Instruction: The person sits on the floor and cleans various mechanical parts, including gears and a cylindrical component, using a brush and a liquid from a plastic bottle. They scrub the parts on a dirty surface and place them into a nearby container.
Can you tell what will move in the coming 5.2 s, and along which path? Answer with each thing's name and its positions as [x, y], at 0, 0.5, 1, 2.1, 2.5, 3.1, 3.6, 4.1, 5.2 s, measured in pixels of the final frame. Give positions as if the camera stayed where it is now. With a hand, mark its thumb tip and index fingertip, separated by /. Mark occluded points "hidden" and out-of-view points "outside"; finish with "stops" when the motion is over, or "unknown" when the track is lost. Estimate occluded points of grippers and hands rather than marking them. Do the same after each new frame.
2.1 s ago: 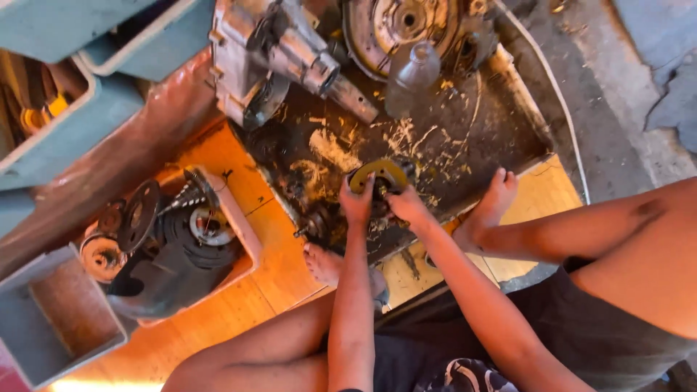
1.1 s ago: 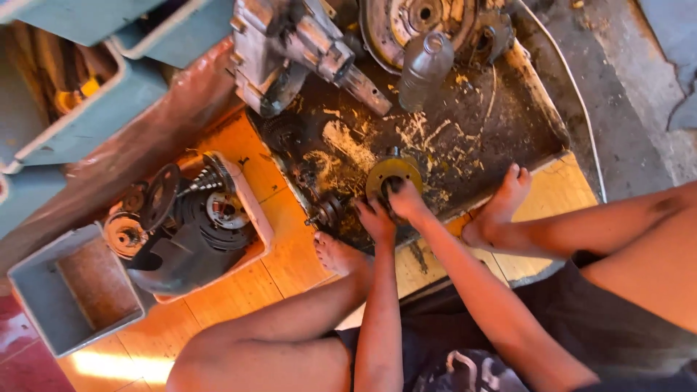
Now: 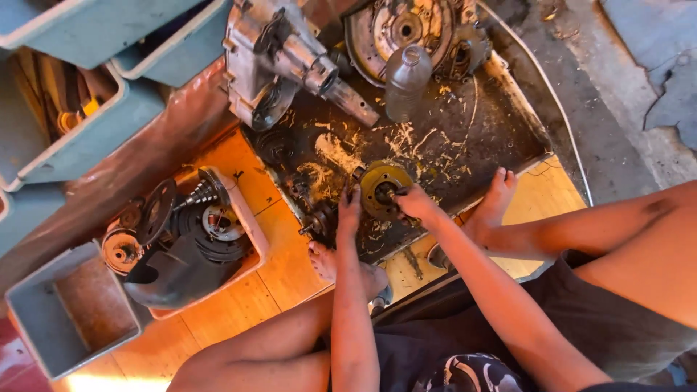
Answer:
black finned engine cylinder: [383, 187] [387, 191] [381, 186] [397, 187] [396, 190] [396, 188] [403, 194] [392, 184] [396, 181]
wire brush with yellow and black handle: [396, 198] [461, 184] [469, 174] [422, 203] [413, 202] [410, 186] [420, 202] [405, 175] [425, 213]
left hand: [363, 183]/[348, 189] [383, 189]/[360, 190] [393, 191]/[346, 184] [386, 171]/[383, 168] [382, 180]/[378, 170] [388, 185]/[390, 174] [392, 187]/[392, 178] [375, 160]/[383, 169] [370, 152]/[377, 165]
right hand: [393, 197]/[398, 199] [465, 192]/[464, 187] [466, 191]/[471, 181] [430, 227]/[432, 232] [418, 228]/[420, 219] [422, 204]/[419, 200] [429, 220]/[428, 218] [417, 211]/[410, 180] [435, 238]/[423, 214]

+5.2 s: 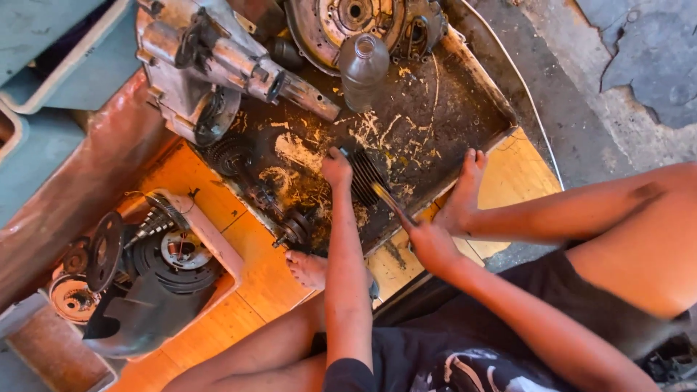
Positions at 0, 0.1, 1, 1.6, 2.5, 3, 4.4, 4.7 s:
wire brush with yellow and black handle: [399, 210] [392, 201] [417, 217] [416, 185] [382, 182] [380, 165] [379, 216] [365, 175]
left hand: [333, 151]/[342, 162] [338, 150]/[344, 160] [339, 164]/[327, 162] [335, 177]/[338, 174] [329, 169]/[339, 180] [354, 182]/[349, 179] [336, 176]/[336, 179] [344, 175]/[341, 178]
right hand: [412, 235]/[396, 211] [405, 228]/[394, 206] [438, 217]/[434, 193] [415, 198]/[412, 187] [402, 200]/[387, 182] [385, 189]/[381, 172] [388, 237]/[378, 215] [376, 206]/[363, 180]

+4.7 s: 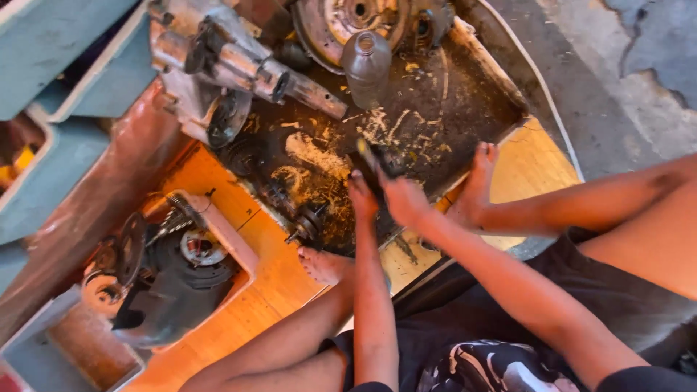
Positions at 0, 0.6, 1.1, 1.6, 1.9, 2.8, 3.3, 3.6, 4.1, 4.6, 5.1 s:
black finned engine cylinder: [368, 174] [371, 169] [371, 173] [372, 174] [373, 177] [364, 183] [370, 192] [380, 191] [390, 209] [392, 210] [387, 207]
wire brush with yellow and black handle: [377, 170] [392, 212] [395, 217] [399, 231] [439, 170] [404, 180] [392, 202] [395, 174] [412, 215] [409, 226] [388, 226]
left hand: [357, 171]/[354, 174] [351, 168]/[351, 173] [352, 170]/[352, 172] [352, 162]/[354, 169] [356, 167]/[362, 179] [351, 187]/[353, 189] [368, 200]/[362, 197] [383, 198]/[375, 196] [365, 196]/[371, 209] [362, 207]/[369, 216] [370, 212]/[376, 207]
right hand: [389, 201]/[376, 175] [405, 244]/[406, 240] [411, 243]/[403, 222] [417, 244]/[418, 245] [439, 187]/[437, 168] [411, 200]/[403, 192] [408, 227]/[409, 227] [398, 197]/[394, 196] [422, 233]/[424, 241] [417, 246]/[420, 251] [408, 247]/[405, 245]

